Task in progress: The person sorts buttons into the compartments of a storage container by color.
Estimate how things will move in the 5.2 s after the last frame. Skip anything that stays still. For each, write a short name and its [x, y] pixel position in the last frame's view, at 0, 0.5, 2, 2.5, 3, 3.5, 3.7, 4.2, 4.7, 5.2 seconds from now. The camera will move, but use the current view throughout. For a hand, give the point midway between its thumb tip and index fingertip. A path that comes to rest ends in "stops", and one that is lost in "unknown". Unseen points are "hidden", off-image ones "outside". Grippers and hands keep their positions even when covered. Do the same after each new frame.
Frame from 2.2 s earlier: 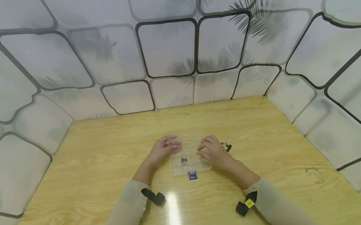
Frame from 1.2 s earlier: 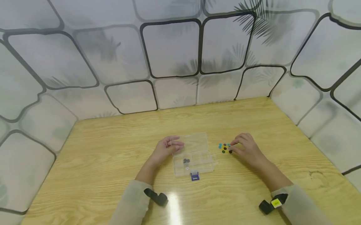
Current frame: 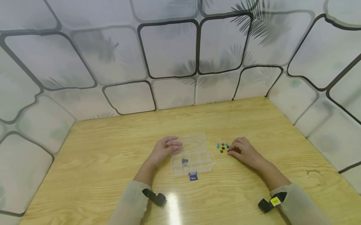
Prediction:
dark brown button: [228, 151] [226, 150] [203, 152] [195, 155] [195, 159] stops
right hand: [228, 152] [226, 151] [203, 153] [196, 156] [197, 156] [205, 152] [211, 151] [225, 148] [231, 146] [230, 149]

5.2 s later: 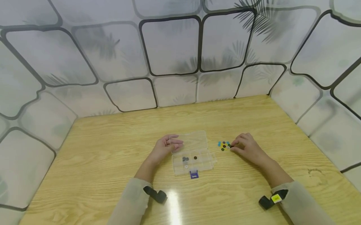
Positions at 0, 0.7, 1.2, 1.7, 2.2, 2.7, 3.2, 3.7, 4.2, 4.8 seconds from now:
dark brown button: [231, 148] [231, 148] [230, 146] [224, 146] [214, 147] [201, 151] [195, 153] [194, 159] stops
right hand: [231, 148] [232, 149] [228, 147] [225, 148] [214, 148] [202, 152] [196, 154] [198, 153] [211, 148] [229, 143]

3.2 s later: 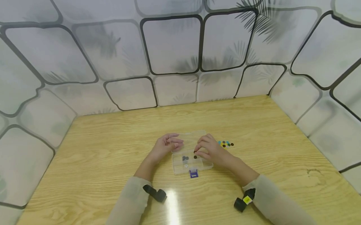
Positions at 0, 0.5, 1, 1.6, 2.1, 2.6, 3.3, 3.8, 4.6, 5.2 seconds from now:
dark brown button: [232, 144] [232, 144] [232, 144] [232, 144] [232, 144] [232, 144] [232, 144] [233, 142] [215, 146] [199, 151]
right hand: [196, 153] [198, 153] [211, 148] [229, 143] [233, 142] [232, 143] [232, 145] [232, 144] [216, 147] [199, 152]

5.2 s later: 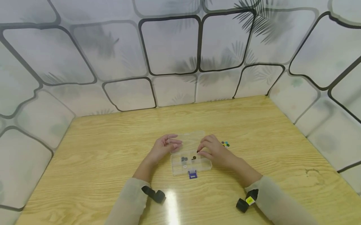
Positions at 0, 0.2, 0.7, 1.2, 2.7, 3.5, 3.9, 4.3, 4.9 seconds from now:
dark brown button: [198, 151] [193, 153] [193, 157] stops
right hand: [198, 152] [195, 154] [195, 155] [203, 150] [222, 150] [222, 150] [219, 150] stops

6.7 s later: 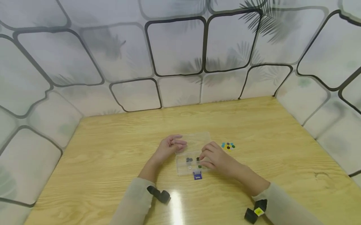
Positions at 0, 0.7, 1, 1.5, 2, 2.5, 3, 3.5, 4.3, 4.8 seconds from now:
green button: [233, 147] [233, 147] [233, 147] [233, 147] [233, 147] [232, 147] [233, 147] [231, 144] [212, 153] [203, 159]
right hand: [199, 161] [221, 151] [227, 147] [233, 145] [232, 147] [232, 149] [233, 147] [231, 147] [213, 154] [204, 160]

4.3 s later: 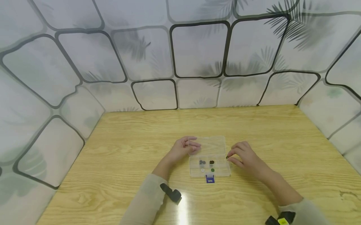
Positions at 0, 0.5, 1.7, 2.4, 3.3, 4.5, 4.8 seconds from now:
green button: [227, 157] [219, 163] [216, 171] stops
right hand: [228, 158] [219, 164] [227, 156] [244, 145] [247, 150] stops

